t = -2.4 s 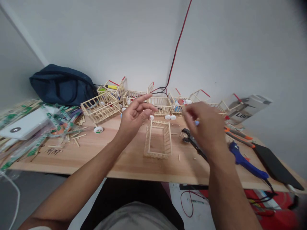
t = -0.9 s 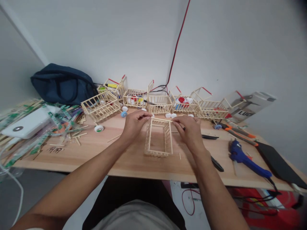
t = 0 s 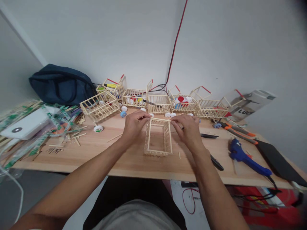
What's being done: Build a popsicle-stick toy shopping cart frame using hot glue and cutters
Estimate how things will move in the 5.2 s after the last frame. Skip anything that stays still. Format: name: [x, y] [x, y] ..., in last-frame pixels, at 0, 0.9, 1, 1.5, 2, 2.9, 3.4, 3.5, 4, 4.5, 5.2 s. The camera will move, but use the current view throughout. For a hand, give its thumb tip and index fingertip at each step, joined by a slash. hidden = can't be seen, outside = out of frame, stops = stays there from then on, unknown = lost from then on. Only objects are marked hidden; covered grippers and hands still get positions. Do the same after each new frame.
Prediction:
wooden stick: [165, 119] [165, 119] [165, 119] [166, 121] [166, 150] stops
left hand: [149, 118]/[153, 118] [149, 118]/[153, 118] [149, 119]/[153, 118] [149, 120]/[153, 120] [145, 147]/[147, 145] [146, 149]/[149, 148] [146, 150]/[149, 150] [146, 150]/[149, 150] [146, 149]/[148, 150] [146, 149]/[147, 151] [146, 151]/[150, 151]
right hand: [172, 122]/[171, 122] [172, 122]/[171, 123] [172, 122]/[171, 123] [174, 124]/[173, 125] [179, 153]/[176, 154] [178, 154]/[176, 157] [178, 156]/[177, 158] [178, 156]/[176, 158] [179, 157]/[177, 159] [177, 156]/[176, 158] [177, 155]/[176, 157]

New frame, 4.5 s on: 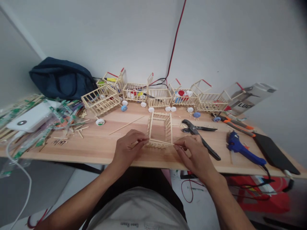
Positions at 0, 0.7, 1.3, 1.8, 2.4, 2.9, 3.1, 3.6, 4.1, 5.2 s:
wooden stick: [165, 142] [166, 143] [166, 143] [166, 143] [165, 141] [167, 112] [166, 114] [166, 113] [168, 116] [185, 119]
left hand: [146, 140]/[148, 141] [147, 141]/[151, 142] [147, 142]/[151, 143] [147, 142]/[150, 142] [147, 141]/[148, 141] [146, 116]/[149, 113] [148, 115]/[152, 111] [149, 115]/[154, 113] [164, 117]/[165, 112] [166, 120]/[165, 123]
right hand: [177, 146]/[175, 148] [176, 145]/[175, 148] [176, 146]/[175, 147] [176, 145]/[175, 147] [178, 144]/[177, 146] [176, 116]/[176, 117] [175, 117]/[176, 119] [175, 117]/[175, 118] [174, 118]/[174, 120] [235, 120]/[231, 114]

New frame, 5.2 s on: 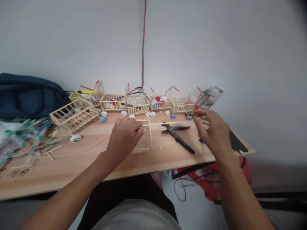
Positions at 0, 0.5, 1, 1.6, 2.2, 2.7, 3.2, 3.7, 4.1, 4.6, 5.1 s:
black cutters: [176, 134] [176, 134] [171, 133] [157, 140] [151, 144] [149, 141] [157, 143] [164, 141] stops
wooden stick: [159, 124] [155, 121] [152, 117] [159, 106] [170, 115] [171, 116] [174, 118] [176, 120] [177, 120] [177, 121] [175, 121]
left hand: [143, 127]/[143, 129] [137, 127]/[138, 129] [133, 125]/[136, 128] [142, 118]/[141, 120] [155, 126]/[152, 130] [155, 129]/[151, 132] [157, 131]/[155, 133] [156, 131]/[160, 133] [157, 130]/[161, 133] [155, 121]/[160, 126] [156, 128]/[155, 138]
right hand: [197, 119]/[194, 114] [202, 139]/[203, 132] [178, 140]/[176, 128] [177, 141]/[166, 142] [171, 143]/[160, 138] [167, 147]/[162, 140] [170, 148]/[167, 147] [173, 147]/[168, 151] [171, 147]/[166, 148] [169, 147]/[170, 152] [167, 146]/[167, 152]

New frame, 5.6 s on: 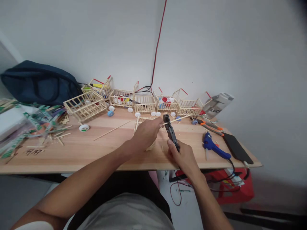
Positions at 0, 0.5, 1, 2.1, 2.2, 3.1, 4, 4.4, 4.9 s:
black cutters: [171, 132] [169, 128] [184, 120] [178, 118] [175, 119] [173, 127] [174, 139] [173, 138] [175, 135]
wooden stick: [177, 119] [174, 117] [168, 123] [168, 119] [164, 121] [162, 122] [163, 126] [165, 126] hidden
short wooden stick piece: hidden hidden [151, 112] [159, 125] [160, 127] [160, 128] hidden hidden hidden
left hand: [160, 125]/[161, 127] [160, 123]/[160, 126] [151, 115]/[150, 118] [168, 121]/[161, 124] [169, 122]/[162, 126] [169, 121]/[161, 126] [162, 128]/[160, 134] [160, 128]/[158, 134] [162, 130]/[164, 135]
right hand: [168, 140]/[170, 152] [167, 136]/[173, 150] [179, 128]/[180, 131] [168, 128]/[169, 131] [163, 128]/[165, 133] [160, 137]/[161, 142] [180, 141]/[166, 147] [177, 142]/[166, 148] [176, 143]/[174, 155]

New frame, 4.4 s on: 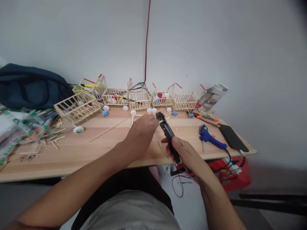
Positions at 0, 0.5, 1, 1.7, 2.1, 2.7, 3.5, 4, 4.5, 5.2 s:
black cutters: [168, 134] [170, 130] [172, 128] [172, 126] [169, 124] [182, 121] [182, 126] [176, 126] [174, 127] [191, 125]
wooden stick: [160, 122] hidden hidden hidden hidden [164, 120] [170, 123] [163, 124] [161, 123] [148, 124]
short wooden stick piece: hidden hidden hidden hidden hidden [163, 121] [168, 124] [161, 125] [159, 124] [147, 124]
left hand: [155, 124]/[154, 131] [157, 127]/[160, 131] [160, 125]/[161, 129] [161, 122]/[162, 124] [159, 122]/[161, 123] [169, 116]/[163, 114] [159, 112]/[162, 109] [168, 122]/[160, 127] [163, 121]/[158, 124] [144, 126]/[144, 130]
right hand: [172, 137]/[163, 144] [171, 138]/[170, 150] [173, 136]/[173, 148] [172, 132]/[171, 146] [169, 131]/[169, 146] [171, 127]/[165, 131] [169, 131]/[168, 138] [166, 133]/[163, 138] [163, 134]/[162, 140] [177, 127]/[179, 131]

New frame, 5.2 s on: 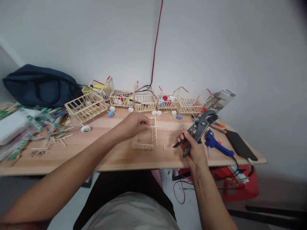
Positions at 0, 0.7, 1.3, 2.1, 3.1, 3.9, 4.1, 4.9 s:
black cutters: [198, 130] [188, 132] [188, 132] [186, 132] [186, 132] [189, 128] [191, 131] [172, 134]
wooden stick: [154, 127] hidden hidden [113, 128] hidden hidden [117, 125] [117, 125]
long wooden stick: [114, 130] [114, 130] [114, 130] [114, 130] [114, 123] [121, 133] [147, 154] [160, 139]
short wooden stick piece: [153, 127] hidden hidden hidden [107, 131] [111, 138] [129, 163] [156, 140]
left hand: [150, 128]/[150, 133] [147, 131]/[146, 133] [147, 132]/[146, 134] [108, 129]/[104, 132] [112, 134]/[114, 132] [118, 141]/[119, 137] [138, 164]/[136, 159] [164, 142]/[160, 149]
right hand: [183, 131]/[185, 135] [176, 133]/[177, 135] [176, 134]/[176, 135] [175, 135]/[175, 136] [175, 135]/[175, 136] [174, 135]/[172, 133] [170, 140]/[167, 133] [162, 148]/[169, 156]

